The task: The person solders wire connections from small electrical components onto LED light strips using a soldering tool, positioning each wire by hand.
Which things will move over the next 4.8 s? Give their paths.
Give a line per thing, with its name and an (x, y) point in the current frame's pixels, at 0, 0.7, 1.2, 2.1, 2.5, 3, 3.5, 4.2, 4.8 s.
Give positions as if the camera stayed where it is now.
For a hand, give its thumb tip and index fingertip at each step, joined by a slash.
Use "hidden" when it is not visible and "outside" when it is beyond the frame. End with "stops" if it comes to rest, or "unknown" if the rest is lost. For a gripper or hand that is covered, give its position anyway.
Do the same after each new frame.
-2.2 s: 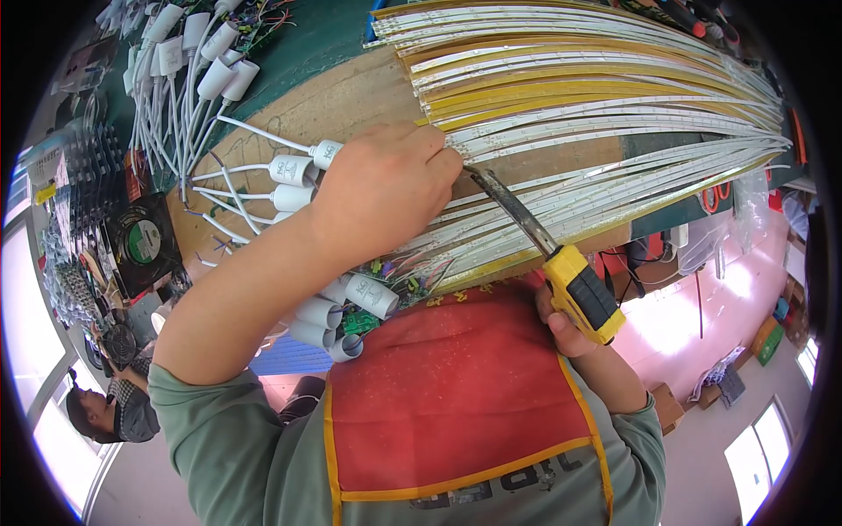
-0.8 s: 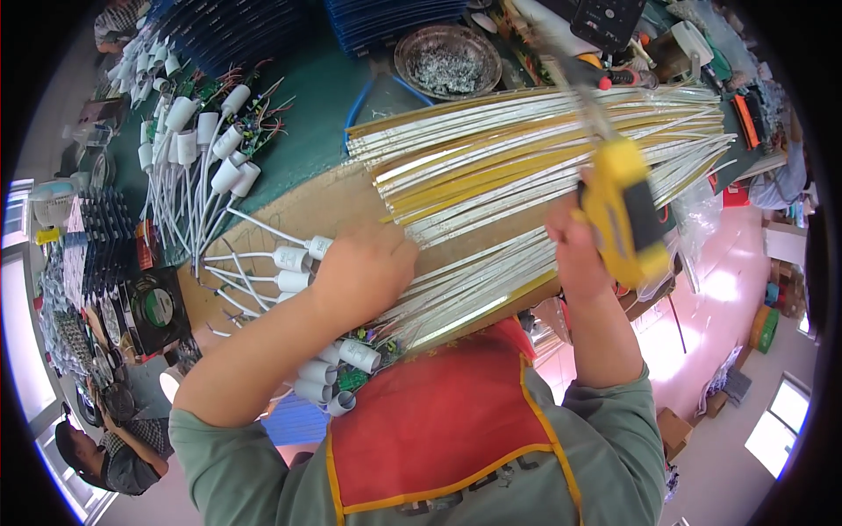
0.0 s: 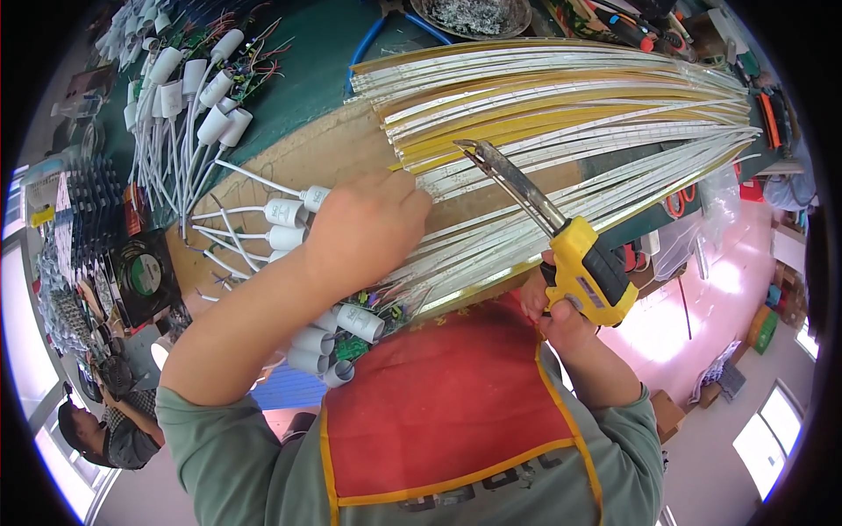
yellow soldering gun: (588, 270) (583, 269) (573, 295) (550, 295) (546, 297) (575, 273) (536, 215) (587, 289) (555, 315)
left hand: (415, 216)/(407, 216) (398, 223)/(399, 198) (403, 234)/(402, 216) (379, 243)/(392, 224) (397, 245)/(398, 227) (415, 242)/(414, 230) (410, 231)/(408, 221) (422, 223)/(414, 219) (421, 218)/(408, 215)
right hand: (559, 315)/(541, 244) (552, 313)/(538, 245) (530, 323)/(531, 312) (522, 330)/(521, 327) (509, 336)/(520, 284) (529, 323)/(521, 271) (499, 276)/(476, 206) (549, 335)/(535, 277) (524, 343)/(523, 327)

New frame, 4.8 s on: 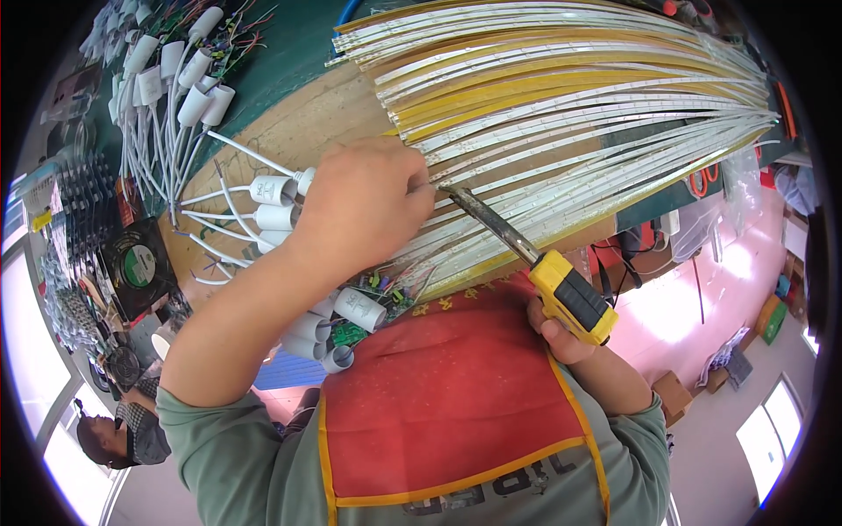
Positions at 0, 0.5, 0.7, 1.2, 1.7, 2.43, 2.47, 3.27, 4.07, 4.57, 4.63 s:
yellow soldering gun: (570, 295) (566, 292) (564, 293) (617, 264) (596, 40) (593, 52) (594, 53) (590, 164) (546, 153) stops
right hand: (536, 324)/(535, 307) (532, 320)/(530, 304) (531, 322)/(529, 304) (568, 300)/(569, 248) (569, 68)/(561, 84) (565, 85)/(570, 90) (567, 86)/(571, 92) (549, 218)/(519, 153) (511, 207)/(489, 150) stops

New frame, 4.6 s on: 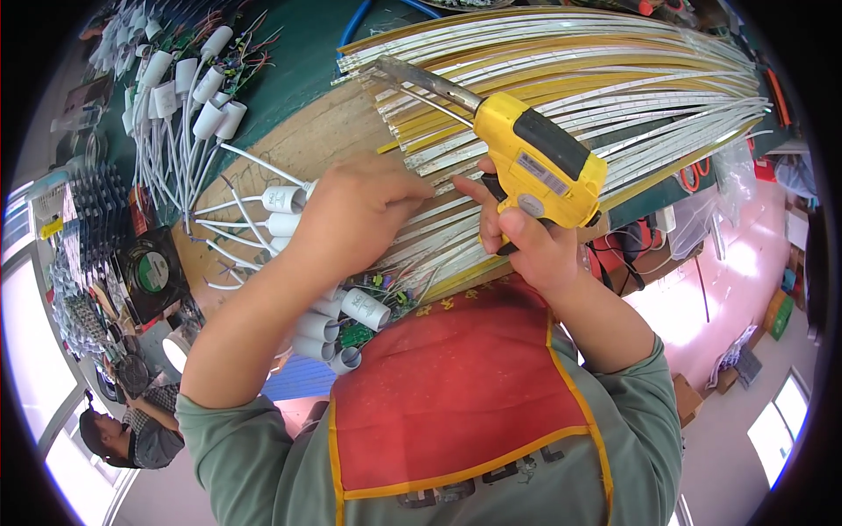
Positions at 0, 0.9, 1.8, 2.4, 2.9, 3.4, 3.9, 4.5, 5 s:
yellow soldering gun: (538, 158) (538, 166) (574, 199) (572, 300) (563, 292) (576, 295) (568, 289) (580, 283) (581, 280)
left hand: (416, 203)/(422, 187) (419, 210)/(413, 204) (426, 193)/(418, 193) (422, 193)/(416, 192) unknown
right hand: (503, 208)/(483, 158) (498, 222)/(483, 161) (507, 266)/(495, 184) (534, 323)/(537, 316) (529, 322)/(527, 302) (538, 324)/(538, 301) (532, 318)/(530, 300) (548, 320)/(537, 279) (553, 317)/(538, 269)

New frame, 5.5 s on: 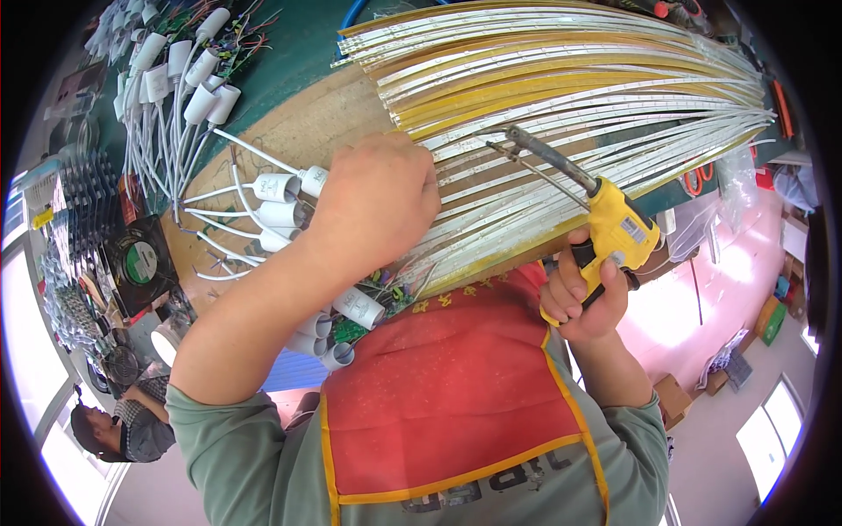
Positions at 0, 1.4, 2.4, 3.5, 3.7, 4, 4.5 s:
yellow soldering gun: (618, 230) (606, 266) (615, 266) (613, 230) stops
white cap with cable and driver board: (314, 180) (316, 180) hidden (331, 261) stops
white cap with cable and driver board: (200, 105) (200, 105) (200, 105) (187, 89) (198, 100) (218, 121) (262, 166)
left hand: (423, 184)/(414, 183) (424, 182)/(416, 183) (359, 314)/(363, 277) (238, 92)/(233, 80) (247, 107)/(253, 87) (337, 205)/(345, 175) (367, 186)/(366, 178)
right hand: (616, 262)/(571, 235) (548, 287)/(559, 270) (559, 289)/(563, 257) (577, 269)/(566, 202) (575, 271)/(567, 204) (573, 269)/(565, 201) (571, 274)/(560, 203)

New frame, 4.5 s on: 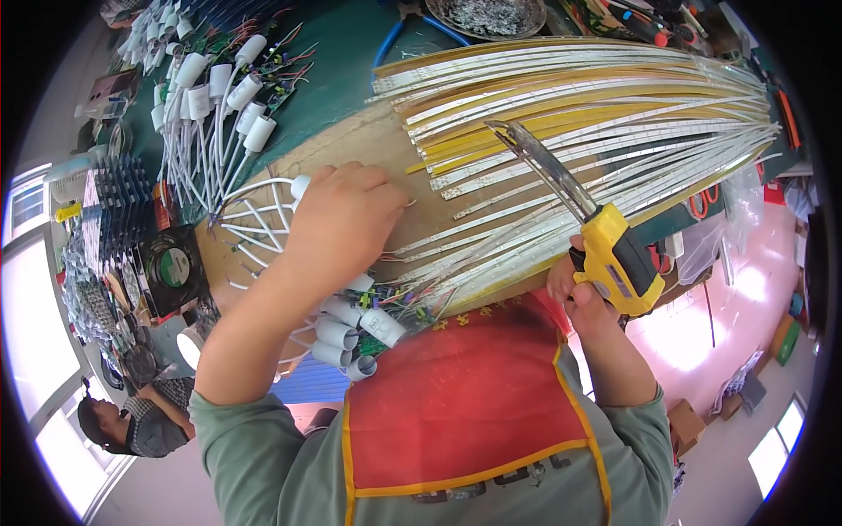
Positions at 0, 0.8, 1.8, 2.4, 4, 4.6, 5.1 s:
yellow soldering gun: (617, 259) (593, 303) (557, 192) (544, 188) (569, 309) (571, 302) (571, 303)
white cap with cable and driver board: (301, 188) (346, 186) (355, 183) stops
left hand: (395, 212)/(394, 205) (416, 231)/(432, 221) (422, 236)/(444, 220) (430, 230)/(441, 217) (429, 222)/(443, 210) stops
right hand: (577, 295)/(569, 230) (546, 327)/(551, 323) (516, 261)/(506, 189) (504, 247)/(503, 176) (535, 336)/(536, 306) stops

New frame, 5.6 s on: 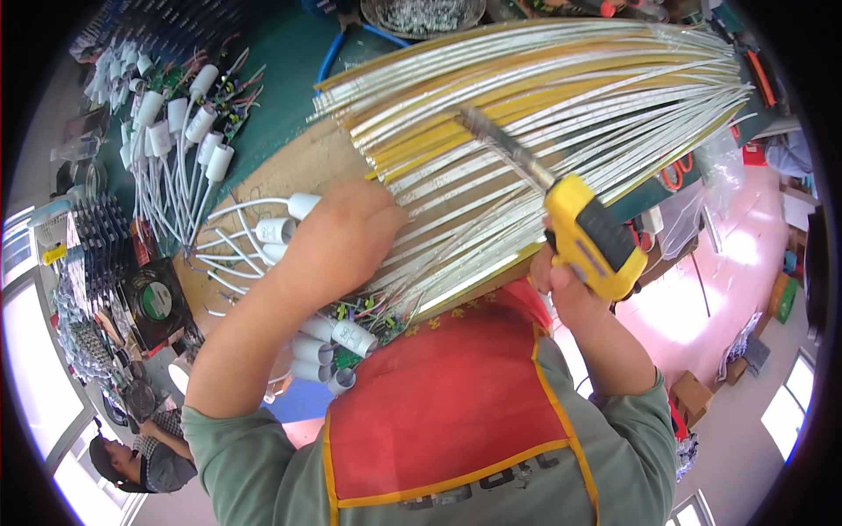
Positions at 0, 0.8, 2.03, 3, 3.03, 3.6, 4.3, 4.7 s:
yellow soldering gun: (592, 237) (562, 262) (558, 296) (549, 301) (549, 301) (545, 299) (556, 300) (557, 301)
right hand: (541, 274)/(547, 219) (526, 303)/(521, 267) (521, 329)/(521, 314) (515, 334)/(511, 308) (515, 333)/(511, 308) (513, 332)/(509, 302) (518, 332)/(515, 310) (518, 332)/(518, 316)

